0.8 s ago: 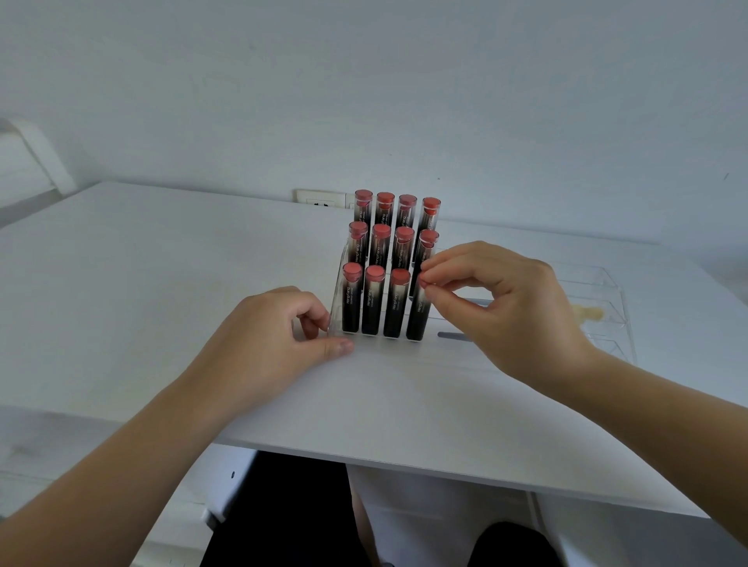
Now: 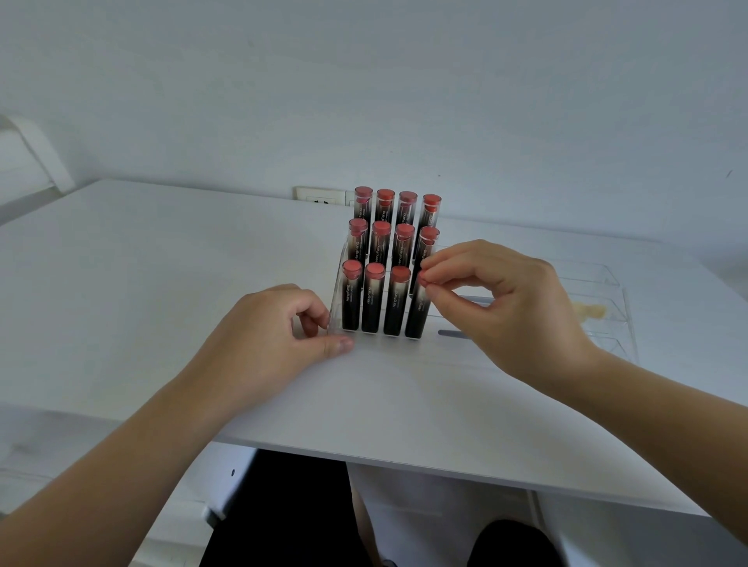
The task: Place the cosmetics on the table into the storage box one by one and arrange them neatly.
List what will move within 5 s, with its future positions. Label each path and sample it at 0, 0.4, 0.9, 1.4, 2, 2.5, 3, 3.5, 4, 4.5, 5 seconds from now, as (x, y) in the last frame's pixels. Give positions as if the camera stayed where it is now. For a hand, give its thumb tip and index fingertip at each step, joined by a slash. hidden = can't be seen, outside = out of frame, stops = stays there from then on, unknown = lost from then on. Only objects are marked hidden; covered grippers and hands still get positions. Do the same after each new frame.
thin gray and gold makeup brush: hidden hidden (523, 304) (526, 304) (529, 309) (529, 308) (553, 287) (530, 257) (529, 266) stops
left hand: (351, 345)/(323, 337) (350, 344)/(323, 337) (353, 345)/(333, 326) (350, 344)/(323, 337) (352, 344)/(333, 324) (351, 345)/(327, 334) (353, 346)/(337, 321) (351, 348)/(336, 324) (347, 348)/(324, 340) (344, 330)/(337, 300) (345, 309)/(360, 283)
right hand: (435, 288)/(427, 284) (438, 284)/(433, 280) (473, 294)/(474, 299) (505, 299)/(510, 310) (587, 308)/(589, 318) (592, 311)/(600, 316) (617, 271)/(623, 280) (599, 259)/(605, 265) (599, 259)/(596, 267) (646, 317)/(635, 312) (616, 313)/(608, 319)

